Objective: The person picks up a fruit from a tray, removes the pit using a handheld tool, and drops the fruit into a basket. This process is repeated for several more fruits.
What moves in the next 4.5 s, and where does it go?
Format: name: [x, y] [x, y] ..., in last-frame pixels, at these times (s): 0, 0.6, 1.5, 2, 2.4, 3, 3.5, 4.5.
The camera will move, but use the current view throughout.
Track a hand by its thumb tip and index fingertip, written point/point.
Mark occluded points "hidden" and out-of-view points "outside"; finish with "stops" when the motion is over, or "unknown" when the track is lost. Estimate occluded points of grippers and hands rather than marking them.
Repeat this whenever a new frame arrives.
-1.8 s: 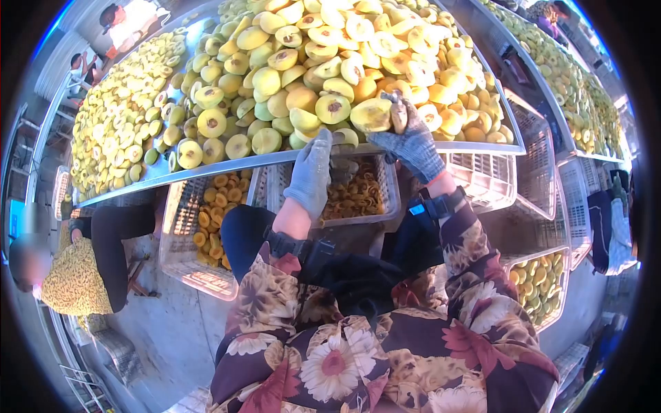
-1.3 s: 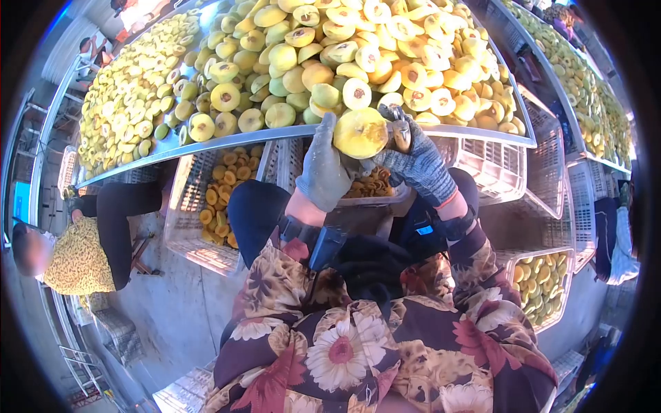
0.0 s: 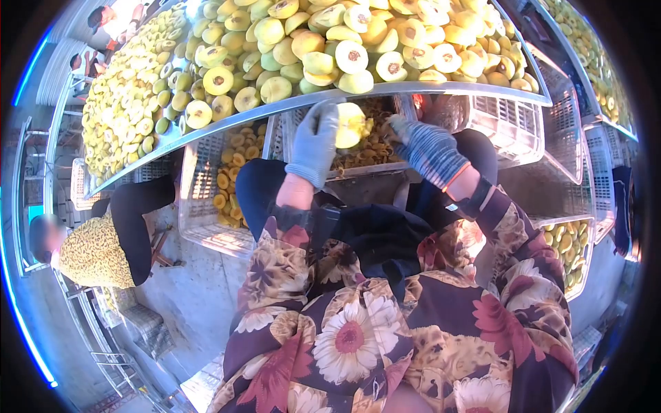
metal loop pitting tool: [386, 128] [377, 121] [384, 120] [399, 112] [403, 119] [372, 137] [338, 146] [193, 194]
large yellow peach half: [348, 125] [347, 124] [343, 118] [349, 118] [330, 116] [327, 128] [325, 146] [170, 207]
left hand: [331, 108]/[333, 103] [336, 108]/[334, 102] [329, 105]/[331, 95] [340, 108]/[340, 95] [307, 106]/[322, 96] [306, 125]/[322, 101] [335, 143]/[329, 121] [155, 205]/[165, 195]
right hand: [400, 146]/[395, 123] [390, 129]/[383, 116] [396, 132]/[392, 115] [406, 123]/[403, 116] [411, 132]/[411, 124] [376, 154]/[382, 135] [342, 167]/[351, 142] [205, 200]/[193, 184]

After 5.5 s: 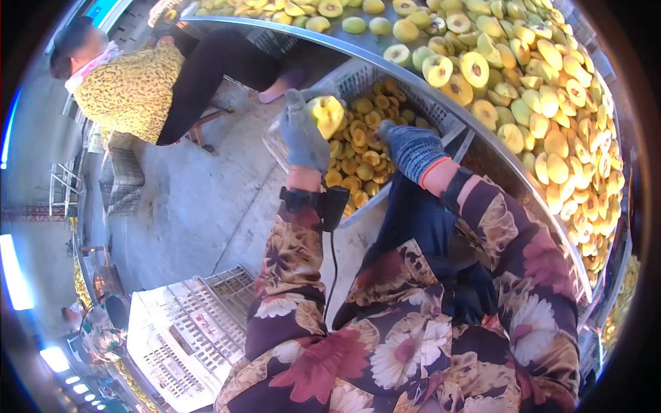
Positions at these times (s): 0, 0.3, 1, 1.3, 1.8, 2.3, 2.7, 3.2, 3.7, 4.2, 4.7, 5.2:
metal loop pitting tool: [381, 133] [407, 138] [530, 227] [540, 241] [521, 236] [523, 227] [511, 230] [515, 235] [515, 237] [512, 236] [516, 234] [518, 230]
large yellow peach half: [325, 116] [353, 126] [549, 227] [564, 243] [542, 237] [536, 228] [529, 225] [526, 229] [528, 227] stops
left hand: [294, 92]/[326, 96] [309, 96]/[364, 101] [560, 203]/[553, 205] [573, 237]/[568, 215] [563, 203]/[549, 220] [544, 202]/[546, 203] [537, 195]/[537, 209] [541, 194]/[541, 214] [534, 202]/[536, 210] [539, 205]/[540, 210] [538, 199]/[536, 211] [541, 199]/[541, 207]
right hand: [387, 139]/[388, 135] [406, 157]/[415, 136] [519, 246]/[534, 229] [531, 256]/[537, 241] [514, 251]/[526, 234] [513, 245]/[514, 237] [501, 252]/[495, 247] [506, 250]/[501, 247] [505, 255]/[502, 251] [505, 248]/[502, 241] [511, 252]/[517, 237] [511, 245]/[521, 228]

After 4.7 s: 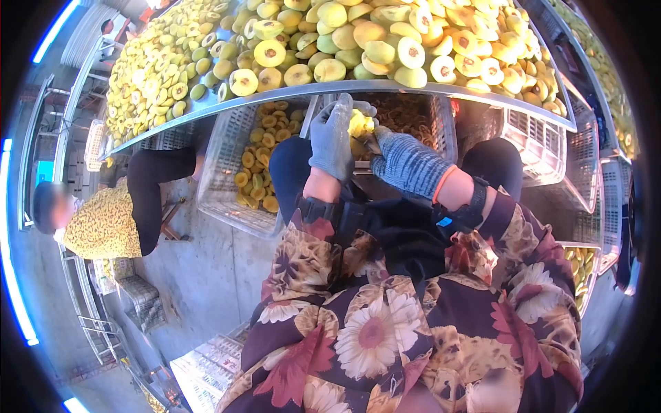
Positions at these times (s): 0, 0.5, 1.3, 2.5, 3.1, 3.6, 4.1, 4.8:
metal loop pitting tool: [370, 140] [387, 134] [380, 150] [385, 140] [411, 122] [416, 126] [441, 136] [434, 47]
large yellow peach half: [359, 126] [374, 119] [375, 136] [375, 122] [300, 131] hidden hidden hidden
left hand: [344, 97]/[365, 106] [360, 92]/[373, 97] [373, 103]/[389, 119] [359, 99]/[371, 101] [303, 121]/[302, 111] [397, 135]/[397, 107] [378, 106]/[373, 84] [408, 70]/[393, 54]
right hand: [375, 159]/[379, 141] [389, 152]/[391, 130] [390, 182]/[384, 175] [383, 157]/[387, 141] [413, 133]/[419, 126] [420, 143]/[423, 133] [440, 148]/[442, 137] [417, 52]/[421, 63]

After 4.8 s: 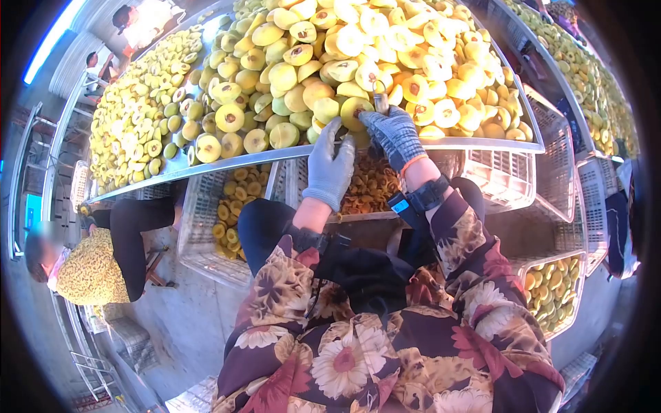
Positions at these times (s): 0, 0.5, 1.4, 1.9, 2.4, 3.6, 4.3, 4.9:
metal loop pitting tool: [381, 102] [380, 167] [351, 204] [350, 210] [355, 213] [363, 196] [420, 180] [364, 184]
yellow peach half with red pit: [356, 113] [332, 184] [337, 197] [339, 197] [348, 195] [288, 170] hidden hidden
pale yellow-green peach half: [361, 135] [361, 135] [361, 135] [361, 135] [361, 135] [361, 135] [366, 129] [343, 172]
left hand: [350, 137]/[337, 120] [312, 171]/[342, 158] [305, 176]/[343, 176] [311, 167]/[349, 183] [332, 161]/[359, 186] [251, 155]/[282, 146] [378, 149]/[373, 117] [333, 168]/[348, 153]
right hand: [362, 112]/[370, 120] [365, 185]/[377, 168] [349, 223]/[354, 200] [348, 230]/[352, 222] [357, 236]/[352, 235] [362, 209]/[367, 191] [409, 193]/[416, 181] [364, 200]/[371, 184]

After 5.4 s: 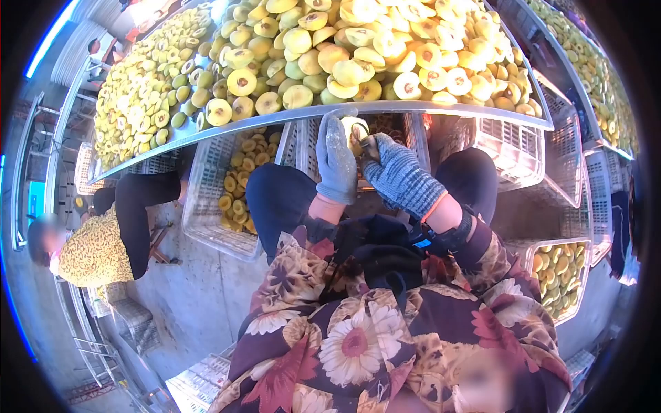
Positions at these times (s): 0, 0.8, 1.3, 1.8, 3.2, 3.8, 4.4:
metal loop pitting tool: [368, 144] [362, 161] [360, 168] [396, 147] [382, 121] [361, 147] [359, 166]
pale yellow-green peach half: [353, 132] [352, 144] [359, 148] [329, 123] hidden hidden hidden
yellow peach half: hidden hidden hidden hidden [356, 136] [346, 144] [348, 151]
left hand: [348, 134]/[336, 116] [324, 118]/[356, 124] [342, 112]/[373, 134] [312, 108]/[316, 103] [330, 113]/[362, 112] [352, 137]/[354, 121] [320, 122]/[353, 134]
right hand: [364, 163]/[370, 147] [358, 182]/[358, 182] [371, 185]/[361, 194] [397, 164]/[399, 156] [374, 134]/[373, 129] [362, 167]/[372, 148] [353, 187]/[358, 171]

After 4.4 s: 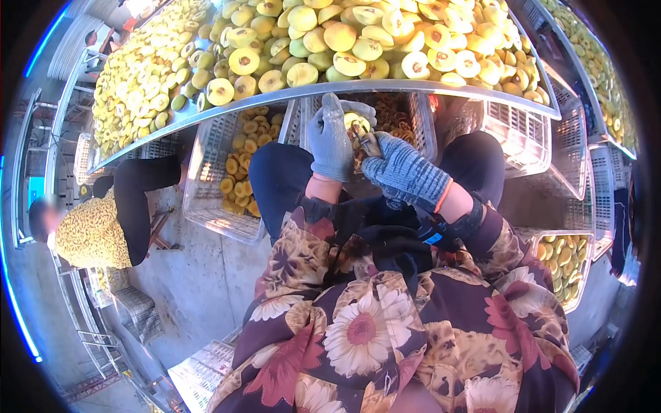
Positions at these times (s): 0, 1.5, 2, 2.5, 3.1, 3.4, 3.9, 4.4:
metal loop pitting tool: [368, 142] [360, 153] [359, 151] [379, 137] [382, 144] [412, 152] [403, 105] [399, 99]
left hand: [327, 96]/[361, 109] [333, 99]/[362, 124] [328, 92]/[369, 126] [336, 87]/[374, 119] [335, 86]/[295, 69] [371, 69]/[335, 53] [383, 121]/[374, 91] [345, 102]/[377, 102]
right hand: [361, 164]/[366, 148] [356, 170]/[356, 159] [372, 162]/[371, 173] [382, 154]/[390, 135] [387, 158]/[386, 147] [412, 165]/[412, 151] [394, 113]/[390, 112] [385, 113]/[397, 97]

